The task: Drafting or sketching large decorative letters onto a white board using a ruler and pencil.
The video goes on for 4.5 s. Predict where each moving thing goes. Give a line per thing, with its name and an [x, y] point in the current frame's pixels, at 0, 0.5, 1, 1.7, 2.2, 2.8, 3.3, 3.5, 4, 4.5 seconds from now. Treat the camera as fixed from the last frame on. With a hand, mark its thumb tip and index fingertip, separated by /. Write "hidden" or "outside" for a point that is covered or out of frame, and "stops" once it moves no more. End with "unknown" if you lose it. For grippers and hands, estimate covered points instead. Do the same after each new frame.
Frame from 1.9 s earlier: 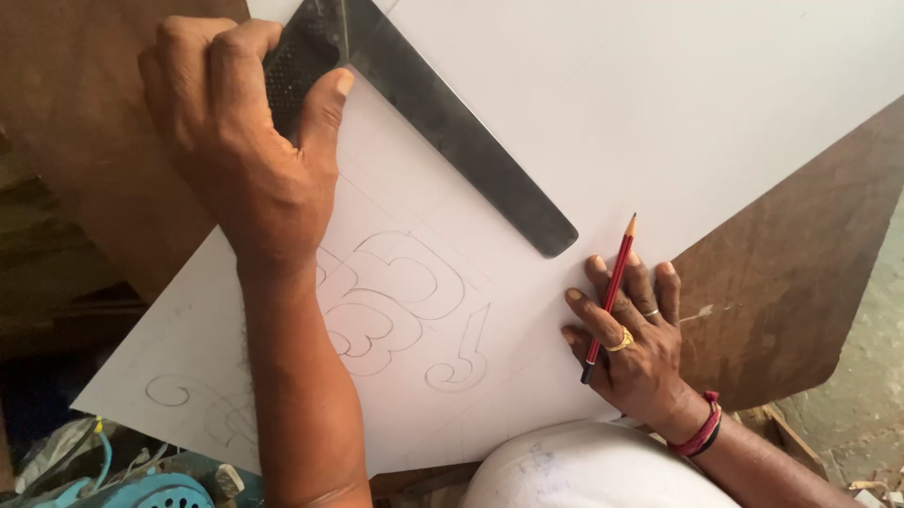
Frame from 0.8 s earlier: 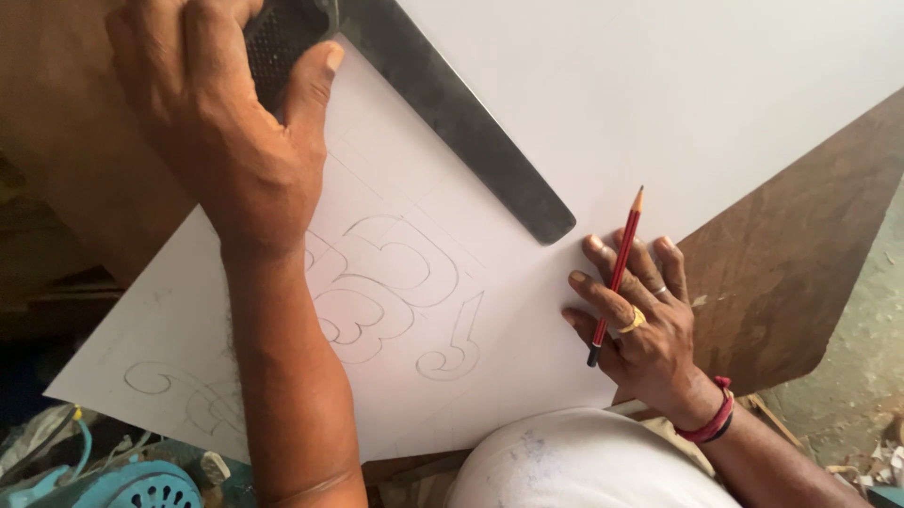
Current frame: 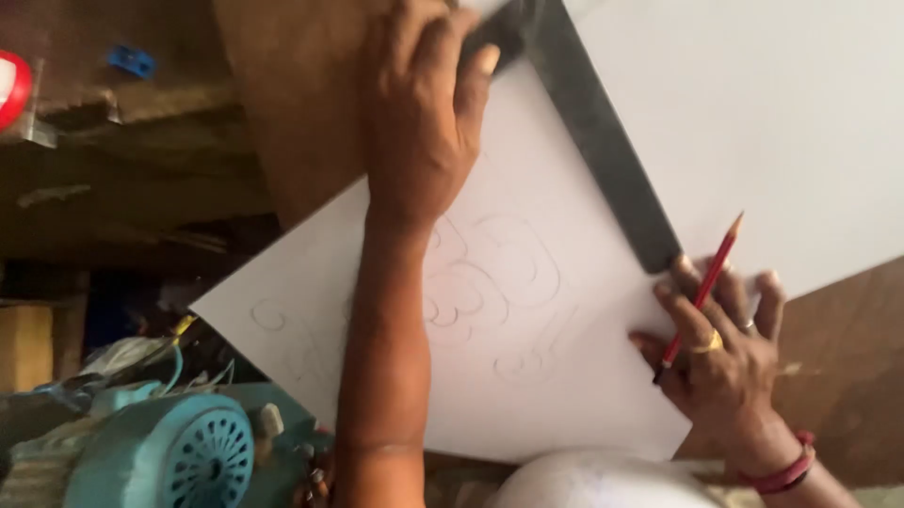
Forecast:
black metal try square: [579, 99] [578, 97] [568, 93] [574, 78] [565, 81] [568, 84] [566, 91] [571, 89] [575, 97] [565, 95]
red pencil: [701, 298] [697, 297] [686, 295] [681, 291] [678, 288] [754, 327] [772, 354] [765, 345] [758, 336] [783, 308]
left hand: [497, 50]/[474, 16] [454, 60]/[473, 31] [465, 98]/[484, 28] [477, 80]/[490, 46] [476, 80]/[486, 46] [476, 83]/[489, 50] [478, 82]/[487, 53] [478, 93]/[492, 52] [484, 92]/[498, 60] [476, 91]/[487, 59]
right hand: [635, 330]/[665, 288] [633, 333]/[664, 286] [625, 326]/[652, 284] [617, 322]/[643, 280] [613, 323]/[639, 277] [704, 377]/[721, 318] [749, 366]/[761, 331] [748, 363]/[757, 324] [741, 357]/[753, 316] [728, 340]/[759, 303]

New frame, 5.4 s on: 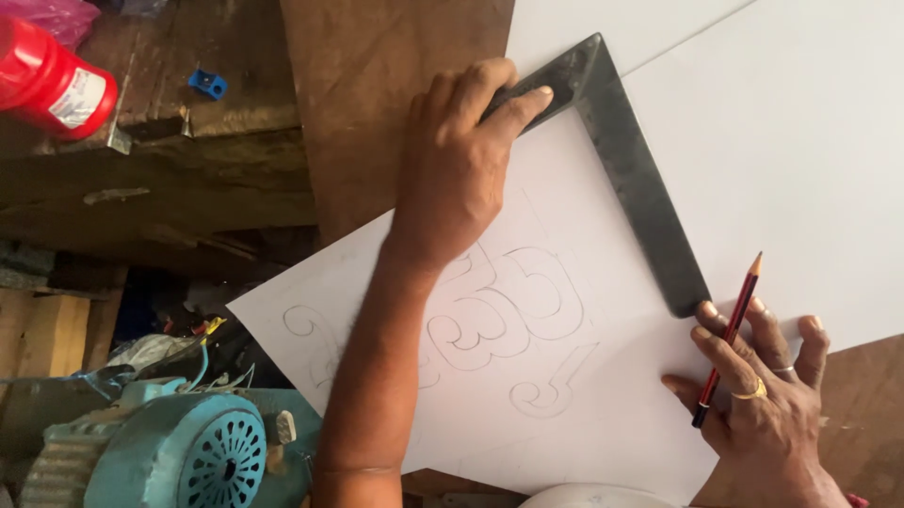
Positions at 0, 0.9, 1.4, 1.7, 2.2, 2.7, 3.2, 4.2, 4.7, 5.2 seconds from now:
black metal try square: [620, 138] [607, 135] [613, 142] [620, 141] [619, 129] [613, 124] [617, 121] [607, 210] [619, 452] [639, 493]
red pencil: [729, 339] [708, 326] [787, 364] [782, 377] [766, 360] [693, 200] [810, 384] [776, 273] stops
left hand: [508, 123]/[540, 86] [634, 192]/[534, 85] [618, 190]/[534, 87] [618, 188]/[532, 83] [633, 184]/[541, 74] [647, 178]/[541, 77] [634, 180]/[548, 82] [504, 169]/[506, 160] [548, 420]/[554, 396] [586, 472]/[593, 419]
right hand: [673, 374]/[704, 329] [657, 365]/[681, 319] [753, 403]/[764, 353] [765, 388]/[778, 352] [737, 362]/[752, 329] [667, 216]/[669, 178] [786, 389]/[775, 351] [684, 315]/[734, 270] stops

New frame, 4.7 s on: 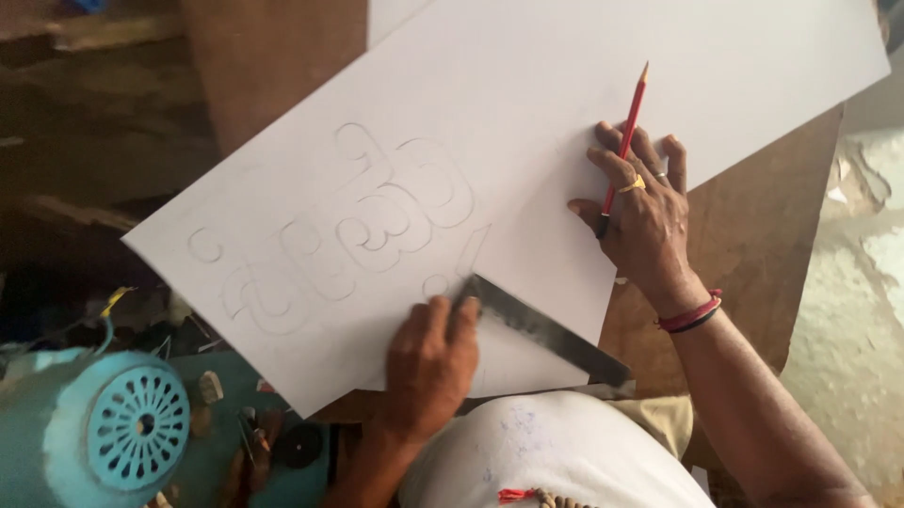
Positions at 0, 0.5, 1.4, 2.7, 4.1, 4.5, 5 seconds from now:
black metal try square: [520, 316] [551, 360] [555, 329] stops
red pencil: [624, 148] [625, 150] [637, 162] [632, 293] [599, 221] [577, 199] [568, 194]
small red and white eraser: [266, 385] [266, 385] [266, 385] [266, 385] [266, 385] [286, 344] [378, 271]
left hand: [464, 326]/[466, 298] [509, 379]/[507, 324] [473, 332]/[459, 290] [480, 288]/[443, 238] [272, 320]/[263, 310] [282, 345]/[279, 340] [343, 282]/[331, 266]
right hand: [567, 203]/[595, 153] [570, 205]/[595, 154] [580, 215]/[605, 164] [611, 306]/[608, 287] [545, 232]/[556, 200] [536, 233]/[555, 192] [531, 233]/[547, 192]

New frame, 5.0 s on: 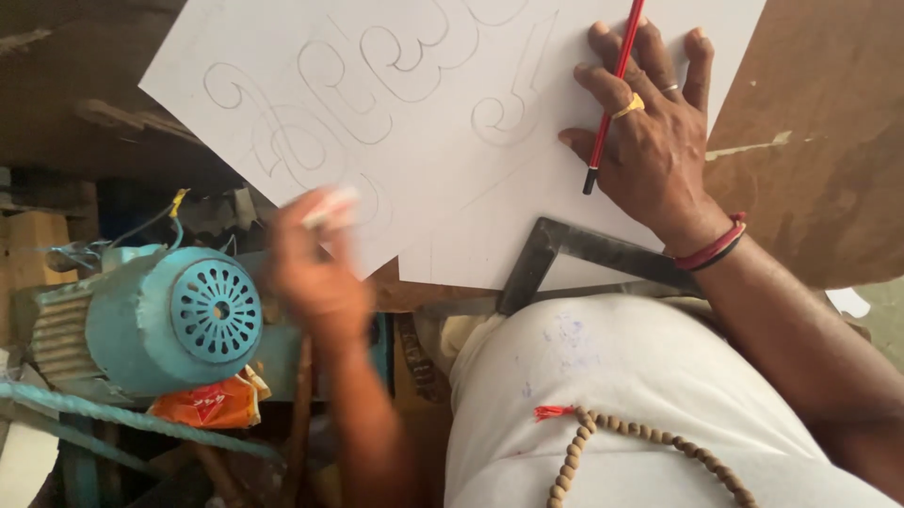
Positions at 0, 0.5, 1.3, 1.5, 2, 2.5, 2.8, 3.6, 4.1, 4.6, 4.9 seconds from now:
small red and white eraser: [331, 209] [557, 99] [627, 90] [629, 98] [631, 91] [606, 95] [587, 99] [554, 113] [572, 100] [587, 88] [567, 107]
left hand: [347, 212]/[332, 195] [530, 111]/[523, 89] [550, 114]/[544, 96] [552, 119]/[545, 103] [548, 121]/[547, 101] [549, 124]/[547, 111] [475, 131]/[474, 110] [485, 139]/[492, 119] [496, 148]/[517, 122] [534, 119]/[537, 90] [544, 120]/[543, 102]

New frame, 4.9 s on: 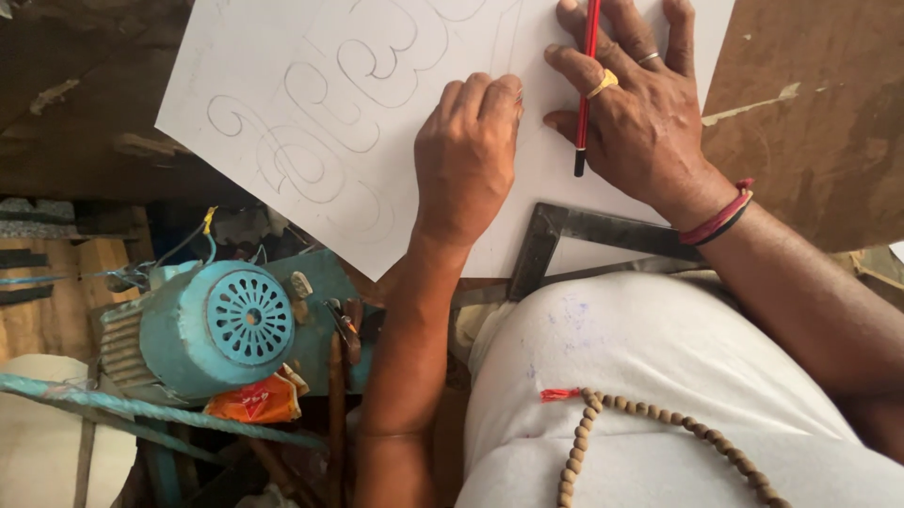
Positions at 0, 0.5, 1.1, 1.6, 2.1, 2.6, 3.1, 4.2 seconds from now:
red pencil: [590, 54] [587, 51] [595, 66] [595, 63] [595, 61] [596, 59] [597, 64] [494, 200]
small red and white eraser: [477, 120] [443, 153] [394, 153] [434, 149] [452, 162] [487, 153] [385, 210] [304, 324]
left hand: [520, 106]/[516, 88] [445, 156]/[447, 133] [434, 143]/[425, 116] [458, 144]/[452, 126] [476, 158]/[469, 137] [514, 147]/[508, 122] [405, 204]/[401, 185] [318, 320]/[301, 313]
right hand: [553, 120]/[559, 60] [555, 122]/[558, 65] [552, 130]/[560, 69] [551, 127]/[563, 69] [554, 126]/[564, 66] [552, 125]/[566, 65] [556, 127]/[565, 68] [507, 221]/[469, 207]

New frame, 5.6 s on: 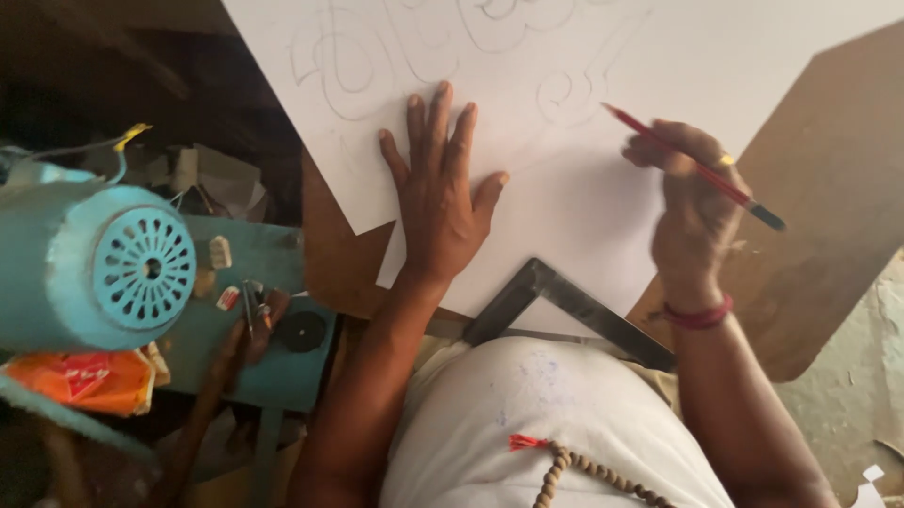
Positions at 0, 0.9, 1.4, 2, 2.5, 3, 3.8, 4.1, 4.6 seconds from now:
red pencil: [692, 165] [657, 135] [664, 136] [661, 138] [669, 140] [675, 140] [696, 126] [671, 113] [646, 105]
left hand: [506, 177]/[468, 109] [510, 164]/[473, 100] stops
right hand: [667, 155]/[662, 133] [617, 117]/[617, 111] [623, 118]/[626, 108] [621, 119]/[624, 110] [627, 121]/[630, 117] [632, 118]/[636, 113] [654, 107]/[660, 101] [628, 95]/[636, 84] [604, 88]/[608, 81]

